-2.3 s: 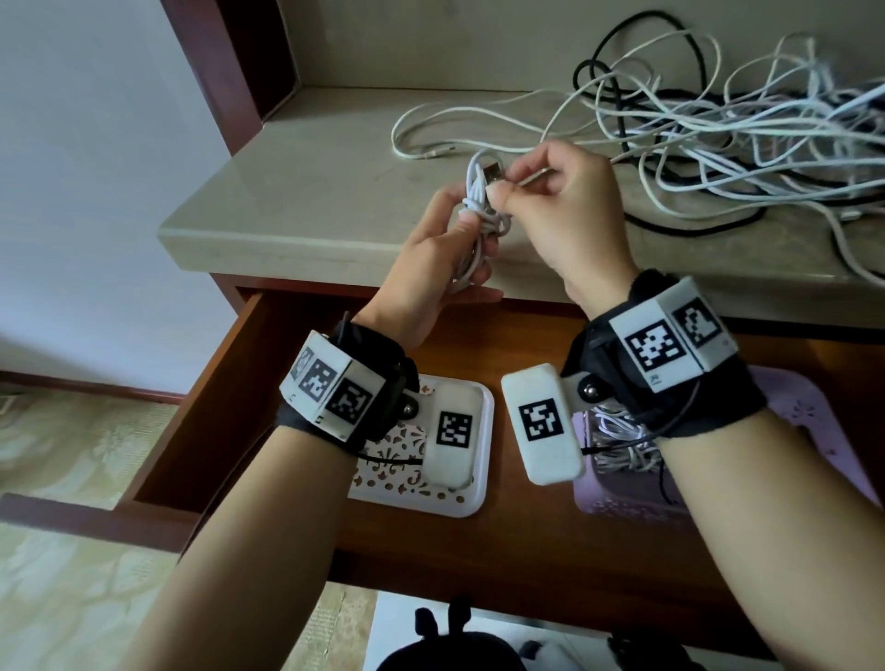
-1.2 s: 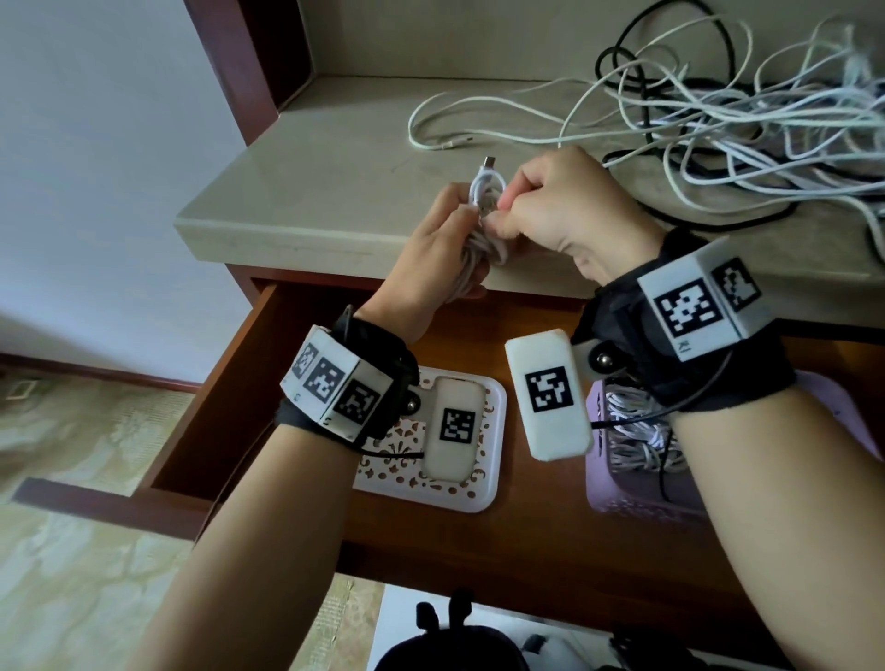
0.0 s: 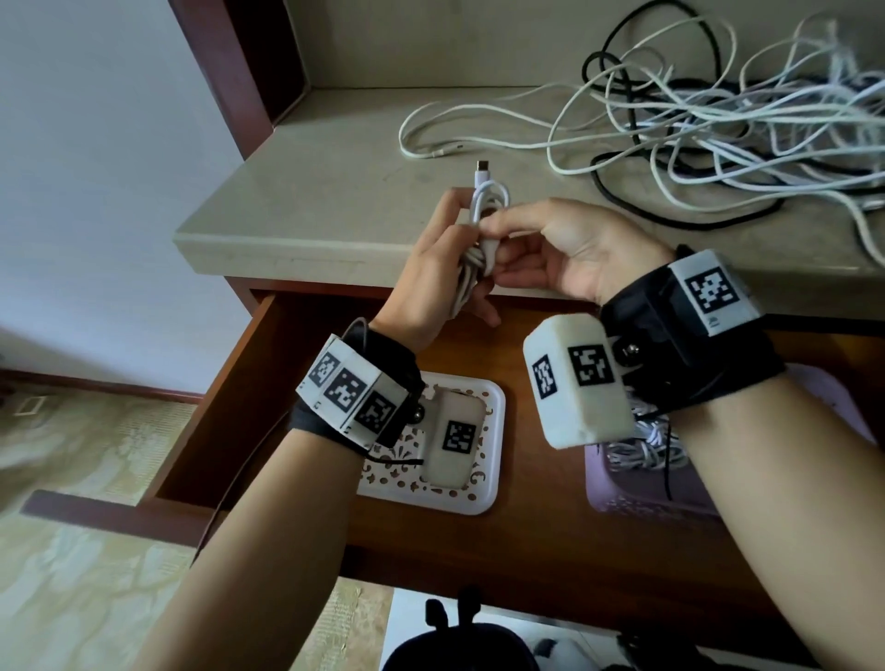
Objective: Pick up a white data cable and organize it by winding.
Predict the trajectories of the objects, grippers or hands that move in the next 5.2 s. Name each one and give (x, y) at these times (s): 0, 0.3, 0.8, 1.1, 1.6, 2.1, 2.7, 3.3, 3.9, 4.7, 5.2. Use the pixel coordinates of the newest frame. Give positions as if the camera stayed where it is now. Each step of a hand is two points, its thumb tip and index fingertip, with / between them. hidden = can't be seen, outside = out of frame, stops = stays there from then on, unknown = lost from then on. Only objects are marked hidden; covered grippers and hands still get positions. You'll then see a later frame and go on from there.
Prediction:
coiled white data cable: (478, 241) (463, 237) (472, 238) (473, 244) (477, 246) (504, 235) (513, 232) (525, 218) (681, 281) (671, 431) (646, 434)
left hand: (473, 231)/(497, 216) (466, 221)/(489, 208) (466, 224)/(490, 210) (476, 225)/(495, 205) (478, 221)/(506, 211) (494, 217)/(479, 192) (496, 233)/(513, 209) (536, 240)/(538, 223) (698, 291)/(674, 310) (656, 446)/(663, 409) (612, 419)/(571, 421)
right hand: (477, 229)/(482, 232) (462, 209)/(484, 206) (472, 221)/(474, 219) (471, 208)/(474, 207) (485, 230)/(475, 201) (524, 225)/(510, 211) (517, 223)/(520, 206) (526, 212)/(532, 182) (709, 247)/(695, 265) (700, 427)/(689, 432) (683, 458)/(690, 466)

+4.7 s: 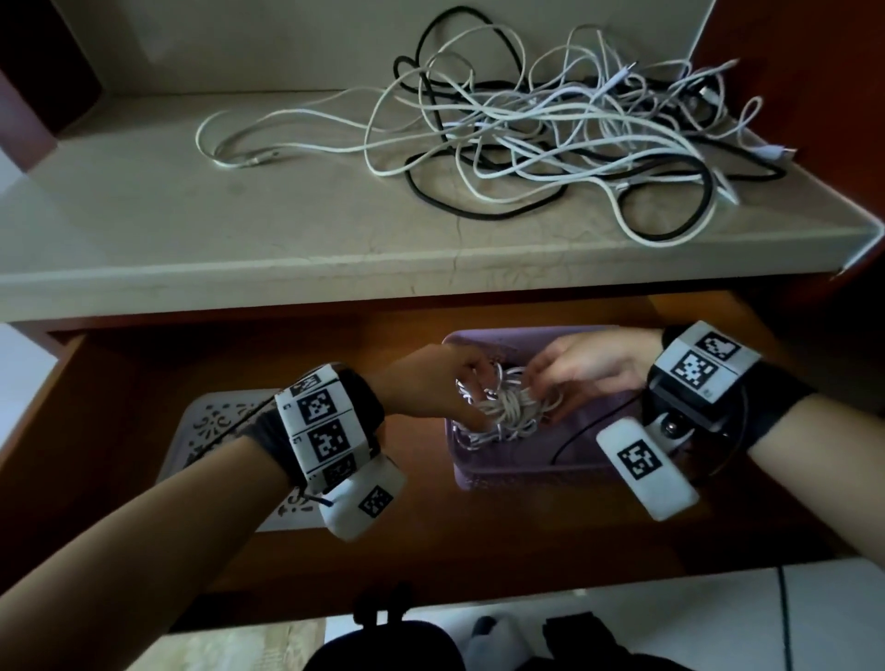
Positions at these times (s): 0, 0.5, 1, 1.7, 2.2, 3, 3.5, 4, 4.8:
long off-white data cable: (387, 127) (387, 127) (387, 127) (387, 127) (387, 127) (519, 115) (516, 44) outside outside
left hand: (492, 421)/(495, 386) (459, 404)/(428, 412) (460, 405)/(441, 393) (466, 287)/(457, 297) (433, 91)/(431, 106) (489, 105)/(486, 102) outside outside outside
right hand: (528, 396)/(518, 402) (524, 426)/(528, 432) (534, 435)/(517, 452) (503, 341)/(491, 358) (513, 129)/(501, 153) (608, 85)/(587, 92) (635, 21)/(627, 47) outside outside

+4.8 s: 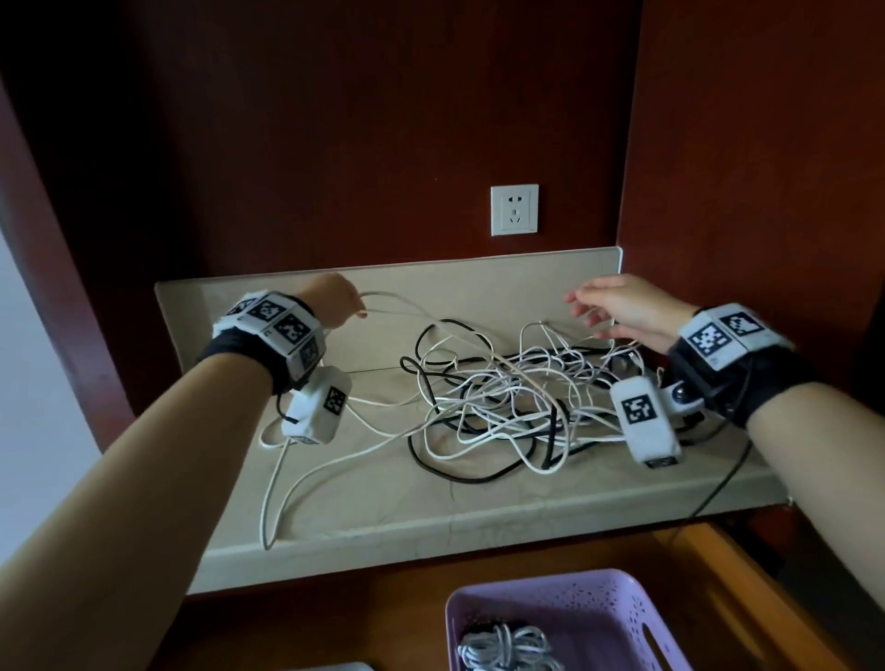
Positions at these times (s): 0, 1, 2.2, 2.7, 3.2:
long off-white data cable: (436, 321) (526, 277) (363, 123) (378, 218) (333, 194)
left hand: (351, 304)/(352, 307) (446, 366)/(441, 350) (352, 135)/(347, 163) (251, 279)/(262, 288) (302, 160)/(305, 174)
right hand: (575, 297)/(563, 303) (573, 277)/(563, 280) (458, 82)/(442, 103) (537, 144)/(529, 159) (337, 242)/(352, 237)

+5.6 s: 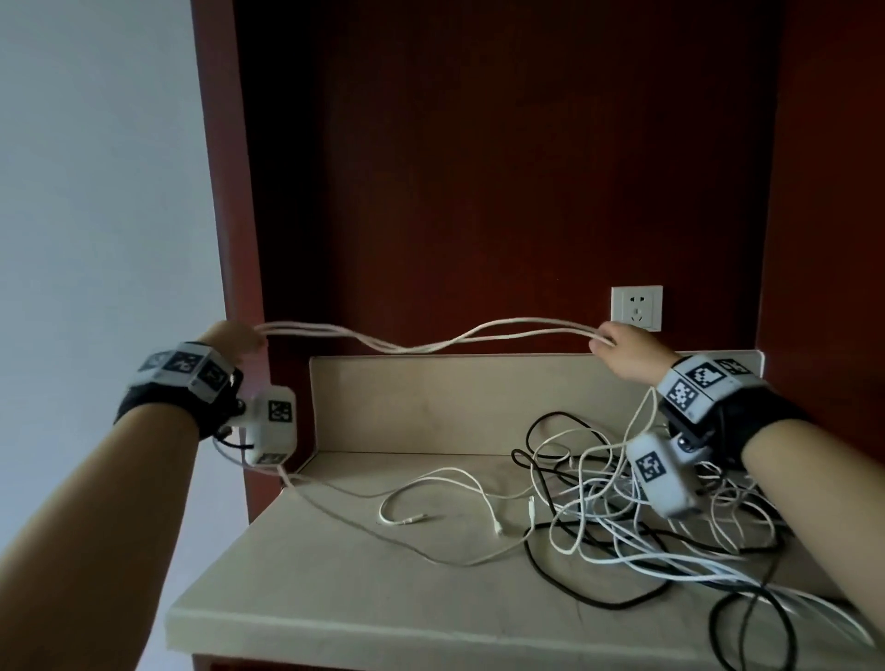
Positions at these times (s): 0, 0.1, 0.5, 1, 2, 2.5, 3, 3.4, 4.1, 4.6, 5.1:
long off-white data cable: (429, 344) (449, 364) (482, 323) (466, 278) (499, 328) (477, 373) (457, 356) (429, 398) (499, 419) (467, 390) (472, 339)
right hand: (587, 339)/(593, 350) (575, 327)/(578, 335) (492, 308)/(493, 310) (569, 342)/(569, 348) (519, 289)/(514, 262) (475, 376)/(474, 370) (465, 382)/(482, 413) (453, 425)/(469, 445) (508, 415)/(554, 412) (527, 365)/(541, 377) (498, 340)/(499, 353)

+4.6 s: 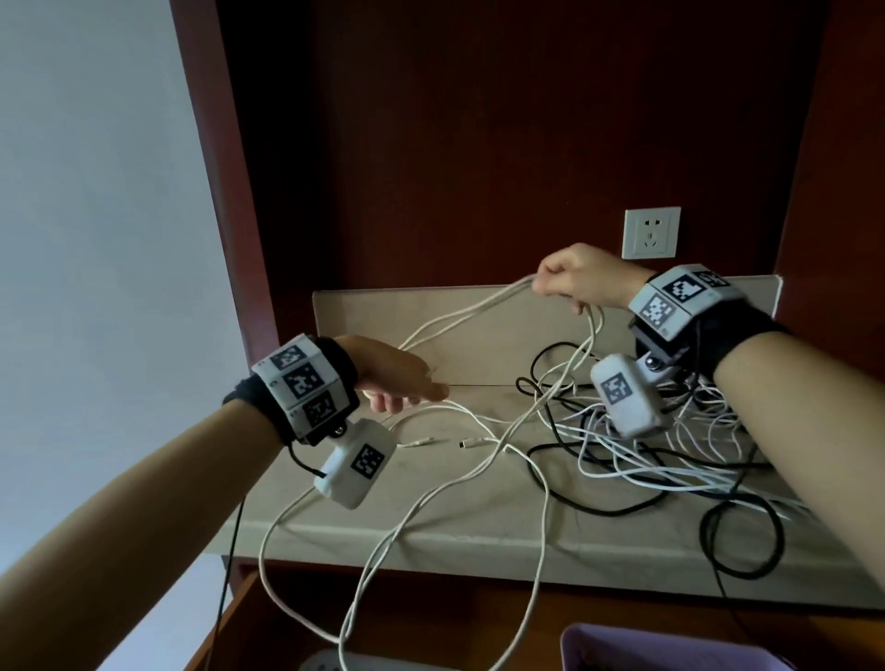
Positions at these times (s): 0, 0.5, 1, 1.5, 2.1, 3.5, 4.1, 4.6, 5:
long off-white data cable: (470, 311) (474, 257) (435, 325) (431, 432) (408, 476) (417, 426) (388, 464) (361, 478) (390, 480)
left hand: (448, 389)/(421, 410) (433, 265)/(471, 273) (387, 264)/(408, 263) (382, 356)/(417, 364) (388, 418)/(412, 436) (381, 427)/(407, 430) (348, 434)/(353, 459) (314, 442)/(332, 451) (331, 423)/(366, 445)
right hand: (532, 286)/(547, 297) (502, 257)/(503, 270) (467, 383)/(464, 389) (486, 478)/(506, 503) (511, 439)/(522, 454) (445, 415)/(439, 442) (420, 513)/(439, 536) (482, 536)/(486, 571) (491, 546)/(503, 579)

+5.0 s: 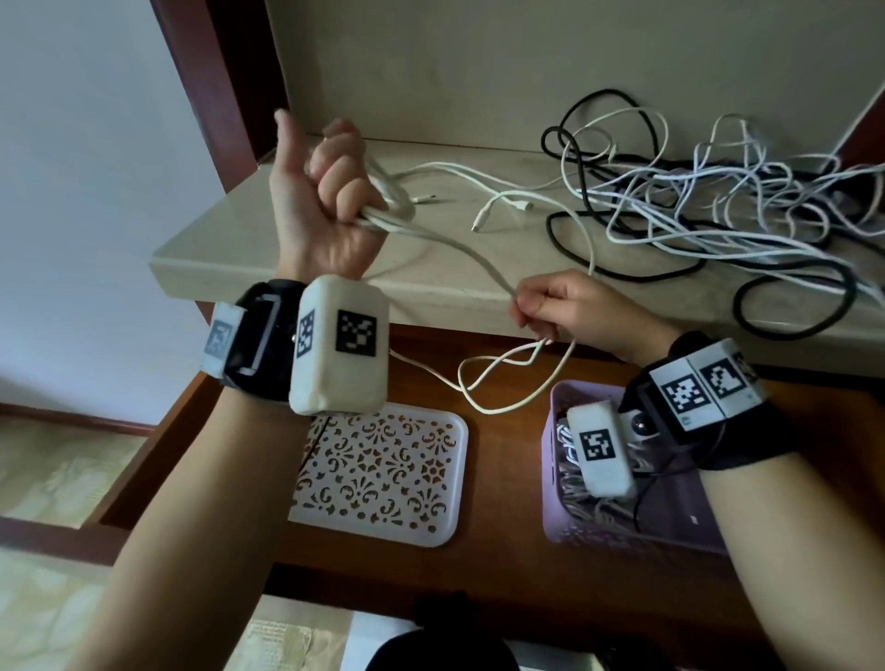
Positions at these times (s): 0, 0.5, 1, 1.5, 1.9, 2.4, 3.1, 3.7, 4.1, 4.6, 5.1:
long off-white data cable: (390, 208) (491, 226) (522, 232) (422, 166) (399, 147) (374, 164) (401, 137) (391, 104) (440, 160) (471, 113) (393, 59)
left hand: (304, 123)/(357, 146) (507, 136)/(482, 181) (569, 253)/(568, 279) (487, 177)/(475, 199) (386, 110)/(417, 143) (353, 103)/(366, 157) outside/(320, 57) outside/(362, 9) (486, 49)/(435, 71) (520, 51)/(521, 142) outside/(461, 30)
right hand: (506, 297)/(517, 327) (504, 221)/(536, 245) (559, 166)/(552, 176) (465, 98)/(487, 115) (471, 188)/(459, 172) (430, 299)/(433, 299) (471, 265)/(515, 278) (562, 163)/(619, 172) (558, 115)/(576, 132) (508, 19)/(521, 38) (497, 105)/(517, 164)

